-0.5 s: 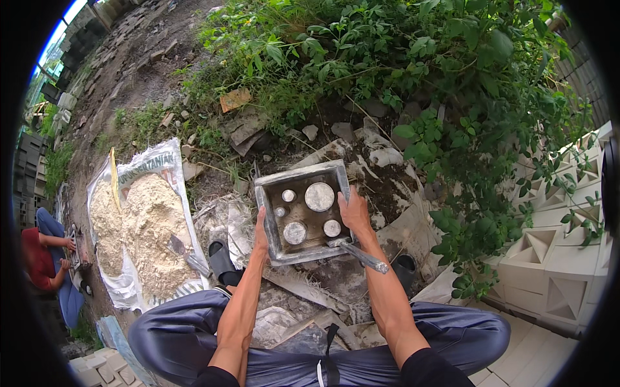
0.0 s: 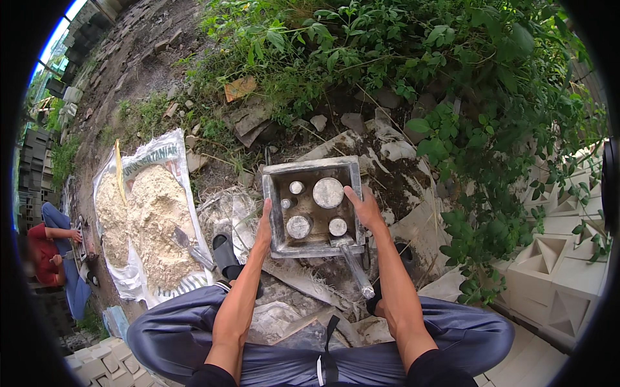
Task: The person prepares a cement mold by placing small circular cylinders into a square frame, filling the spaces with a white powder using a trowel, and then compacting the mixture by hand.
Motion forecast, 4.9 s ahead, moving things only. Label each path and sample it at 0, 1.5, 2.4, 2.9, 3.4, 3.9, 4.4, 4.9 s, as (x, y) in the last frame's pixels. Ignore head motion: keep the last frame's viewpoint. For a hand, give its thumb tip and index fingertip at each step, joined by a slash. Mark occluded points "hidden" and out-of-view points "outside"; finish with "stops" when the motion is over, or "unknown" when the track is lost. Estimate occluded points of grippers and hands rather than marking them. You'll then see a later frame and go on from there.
square metal mold with round cylinders and a handle: (313, 207) (305, 206) (308, 211) (300, 211) (302, 205) (302, 205) (313, 206) (304, 212)
left hand: (268, 202)/(279, 204) (271, 217)/(274, 218) (272, 209)/(274, 212) (266, 212)/(264, 214) (264, 204)/(272, 205) (264, 206)/(267, 206) (272, 203)/(270, 206) (262, 205)/(259, 203)
right hand: (345, 190)/(352, 184) (355, 181)/(348, 186) (354, 172)/(340, 175) (345, 172)/(346, 169) (422, 198)/(420, 194) (361, 189)/(361, 183) (364, 192)/(364, 196) (391, 191)/(389, 192)

